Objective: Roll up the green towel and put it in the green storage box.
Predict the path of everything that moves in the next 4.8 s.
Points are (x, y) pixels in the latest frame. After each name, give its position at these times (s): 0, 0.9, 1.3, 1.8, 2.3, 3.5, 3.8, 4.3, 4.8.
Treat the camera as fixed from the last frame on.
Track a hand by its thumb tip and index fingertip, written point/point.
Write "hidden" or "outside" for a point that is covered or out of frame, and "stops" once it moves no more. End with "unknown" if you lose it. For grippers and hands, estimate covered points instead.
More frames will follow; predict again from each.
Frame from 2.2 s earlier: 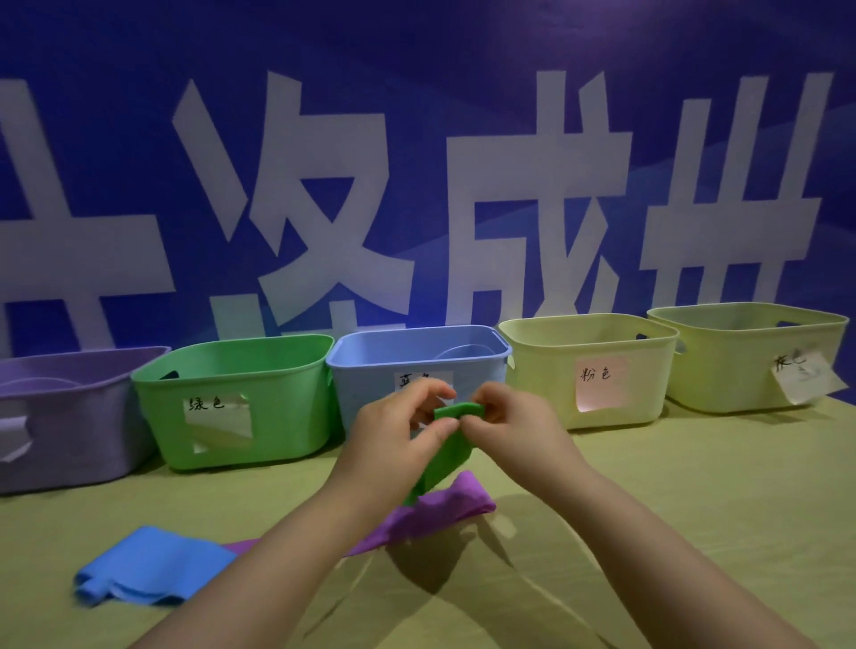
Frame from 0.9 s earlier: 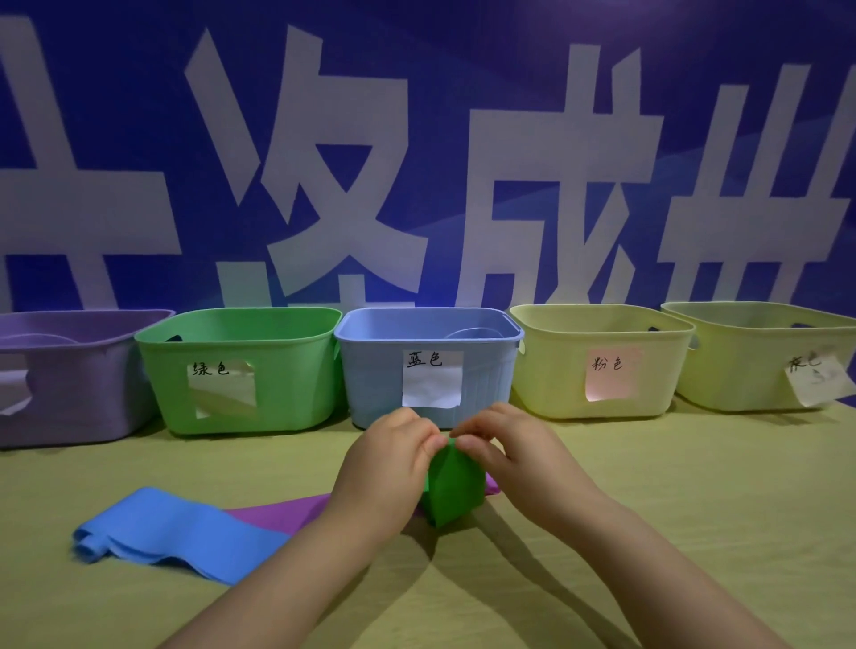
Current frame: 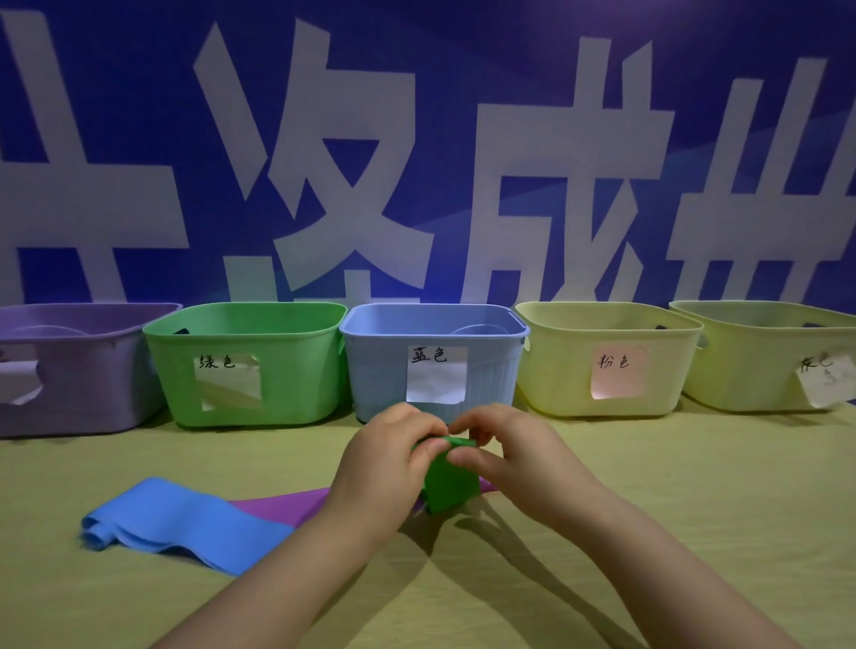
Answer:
green towel: (451, 476) (455, 470) (449, 456) (448, 458) (456, 473) (449, 461) (450, 463) (446, 461) (433, 461)
left hand: (444, 431)/(451, 432) (458, 434)/(453, 427) (448, 430)/(448, 425) (449, 435)/(449, 426) (455, 439)/(451, 432) (450, 429)/(445, 420) (456, 429)/(448, 420) (458, 433)/(451, 416) (457, 420)/(441, 426)
right hand: (442, 440)/(439, 425) (453, 436)/(450, 430) (449, 438)/(446, 413) (450, 432)/(444, 412) (453, 424)/(450, 426) (451, 425)/(452, 424) (454, 429)/(452, 426) (456, 419)/(447, 442) (442, 431)/(445, 420)

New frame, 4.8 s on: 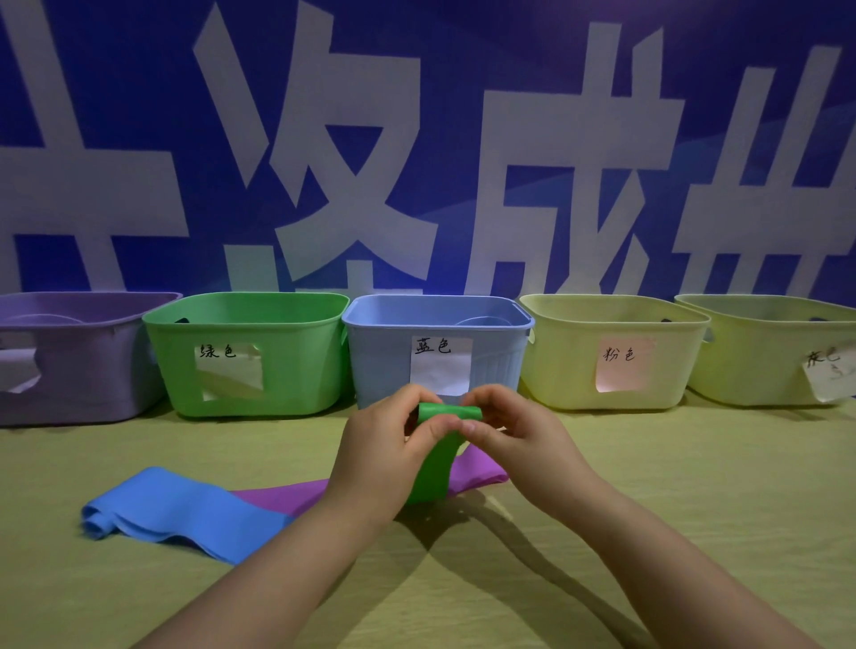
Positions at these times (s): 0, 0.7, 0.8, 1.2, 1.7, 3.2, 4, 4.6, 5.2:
green towel: (439, 452) (449, 463) (455, 469) (442, 444) (450, 444) (445, 392) (245, 303) hidden hidden
left hand: (464, 410)/(447, 416) (469, 418)/(454, 412) (469, 430)/(458, 396) (458, 418)/(447, 417) (470, 432)/(452, 419) (446, 404)/(436, 400) (237, 308)/(234, 289) (257, 312)/(256, 282) (423, 365)/(421, 368)
right hand: (448, 421)/(450, 411) (458, 409)/(454, 403) (465, 401)/(455, 410) (458, 399)/(455, 389) (466, 399)/(460, 434) (458, 380)/(454, 402) (258, 300)/(254, 270) (269, 308)/(267, 300) (424, 368)/(416, 372)

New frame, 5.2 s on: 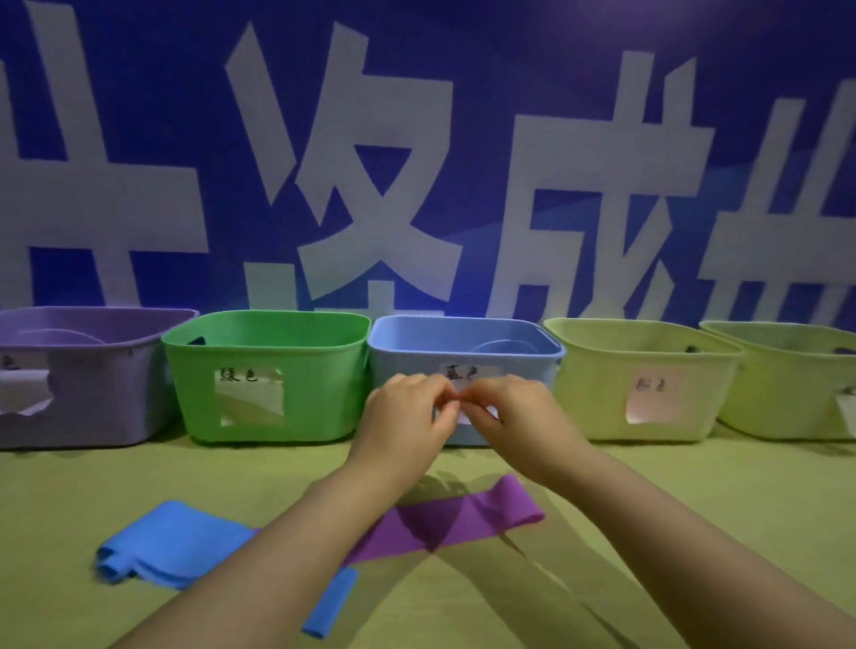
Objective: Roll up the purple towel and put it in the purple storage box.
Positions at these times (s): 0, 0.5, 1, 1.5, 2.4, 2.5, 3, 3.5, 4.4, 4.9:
purple towel: (428, 523) (359, 529) (475, 496) (494, 481) (457, 481) (456, 487) (460, 496) (467, 496) (459, 494) (456, 494)
left hand: (458, 397)/(454, 400) (509, 458)/(514, 438) (516, 441)/(516, 418) (533, 407)/(544, 379) (450, 425)/(459, 433) (447, 432)/(449, 442) (465, 471)/(460, 463) (473, 464)/(468, 460) (469, 462)/(460, 458) (484, 465)/(463, 444)
right hand: (458, 400)/(448, 403) (511, 471)/(525, 490) (521, 424)/(519, 427) (528, 400)/(519, 401) (468, 419)/(462, 421) (464, 429)/(458, 435) (468, 451)/(464, 477) (469, 464)/(467, 462) (473, 453)/(472, 476) (470, 456)/(468, 472)

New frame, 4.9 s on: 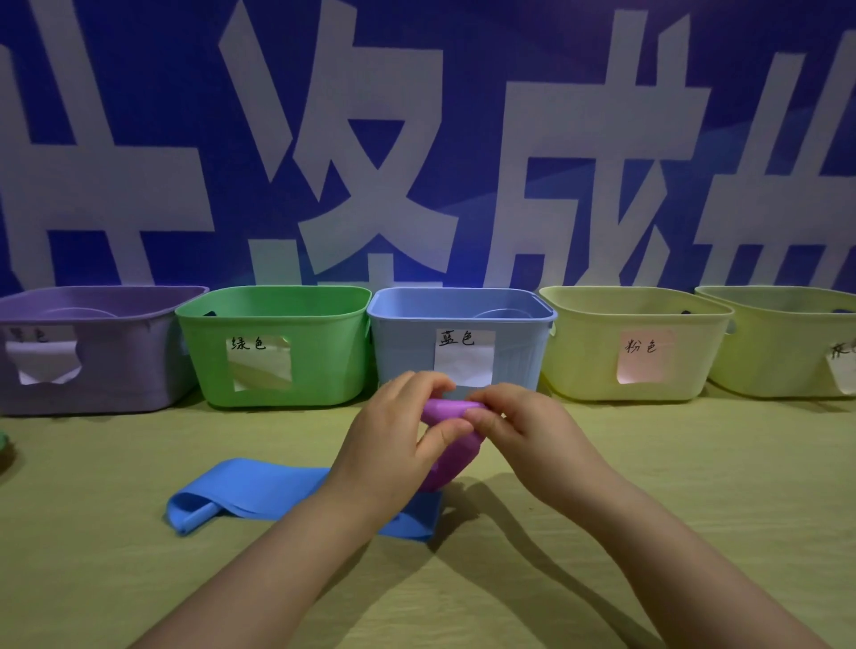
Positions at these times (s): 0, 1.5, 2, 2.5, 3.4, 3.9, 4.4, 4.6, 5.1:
purple towel: (453, 448) (451, 456) (453, 459) (463, 455) (470, 450) (472, 455) (482, 449) (481, 452) (470, 469)
left hand: (470, 411)/(454, 397) (463, 402)/(457, 403) (474, 413)/(459, 412) (475, 419)/(469, 402) (483, 423)/(469, 390) (452, 397)/(452, 385) (443, 398)/(435, 366) (443, 402)/(451, 374) (438, 408)/(450, 366)
right hand: (459, 406)/(458, 421) (448, 409)/(452, 424) (455, 400)/(456, 391) (469, 382)/(469, 412) (466, 384)/(488, 428) (451, 403)/(455, 371) (458, 402)/(464, 391) (461, 411)/(471, 417) (460, 432)/(462, 435)

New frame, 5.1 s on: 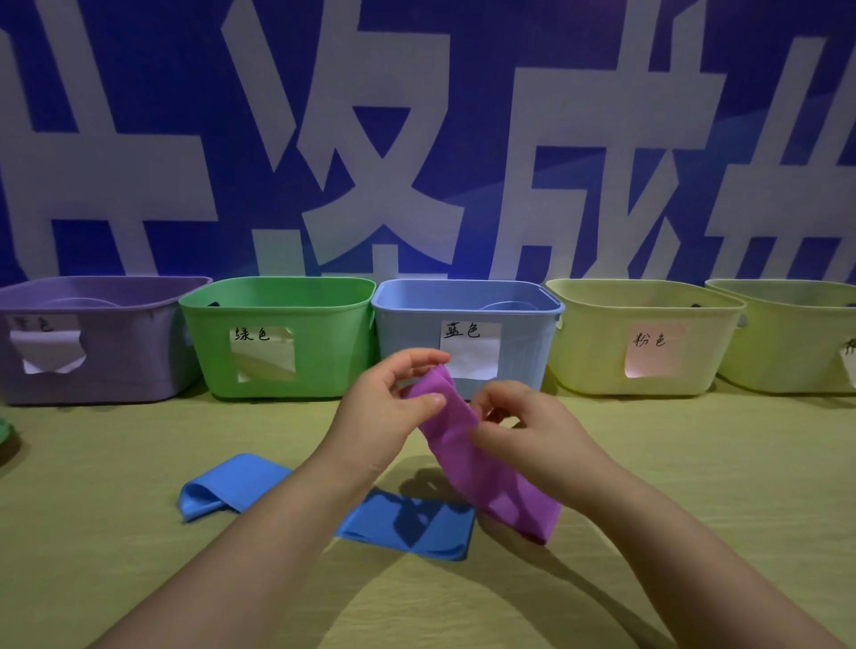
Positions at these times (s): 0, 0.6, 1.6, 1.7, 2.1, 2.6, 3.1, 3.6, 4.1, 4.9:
purple towel: (476, 462) (485, 461) (467, 448) (470, 451) (471, 455) (477, 462) (486, 458) (496, 461) (487, 467) (499, 468)
left hand: (444, 399)/(456, 358) (474, 406)/(469, 363) (458, 379)/(456, 334) (460, 372)/(457, 336) (456, 377)/(460, 358) (456, 378)/(458, 379) (465, 370)/(464, 381) (493, 380)/(487, 402) (473, 397)/(475, 381) (478, 382)/(476, 382)
right hand: (466, 424)/(468, 427) (472, 384)/(476, 384) (486, 376)/(486, 365) (482, 372)/(487, 358) (483, 369)/(479, 365) (484, 359)/(478, 407) (464, 386)/(472, 365) (480, 367)/(490, 393) (478, 367)/(476, 366) (479, 370)/(493, 387)

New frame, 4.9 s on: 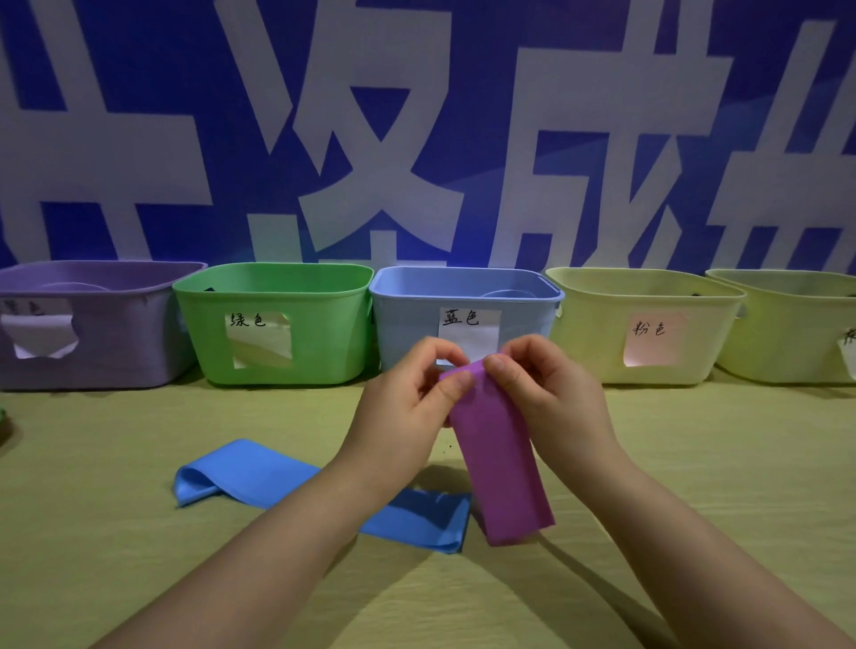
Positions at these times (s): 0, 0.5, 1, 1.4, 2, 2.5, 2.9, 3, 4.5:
purple towel: (498, 454) (471, 451) (482, 441) (470, 441) (468, 427) (466, 430) (453, 414) (451, 404) (458, 370)
left hand: (478, 367)/(475, 367) (491, 397)/(477, 367) (486, 401)/(495, 344) (477, 387)/(480, 360) (475, 380)/(466, 361) (482, 384)/(480, 355) (457, 348)/(456, 360) (459, 358)/(456, 354) (462, 383)/(461, 355)
right hand: (478, 356)/(493, 373) (492, 341)/(481, 395) (491, 345)/(480, 354) (494, 340)/(465, 380) (474, 367)/(476, 346) (478, 348)/(470, 387) (453, 383)/(456, 351) (455, 381)/(458, 357) (469, 358)/(456, 355)

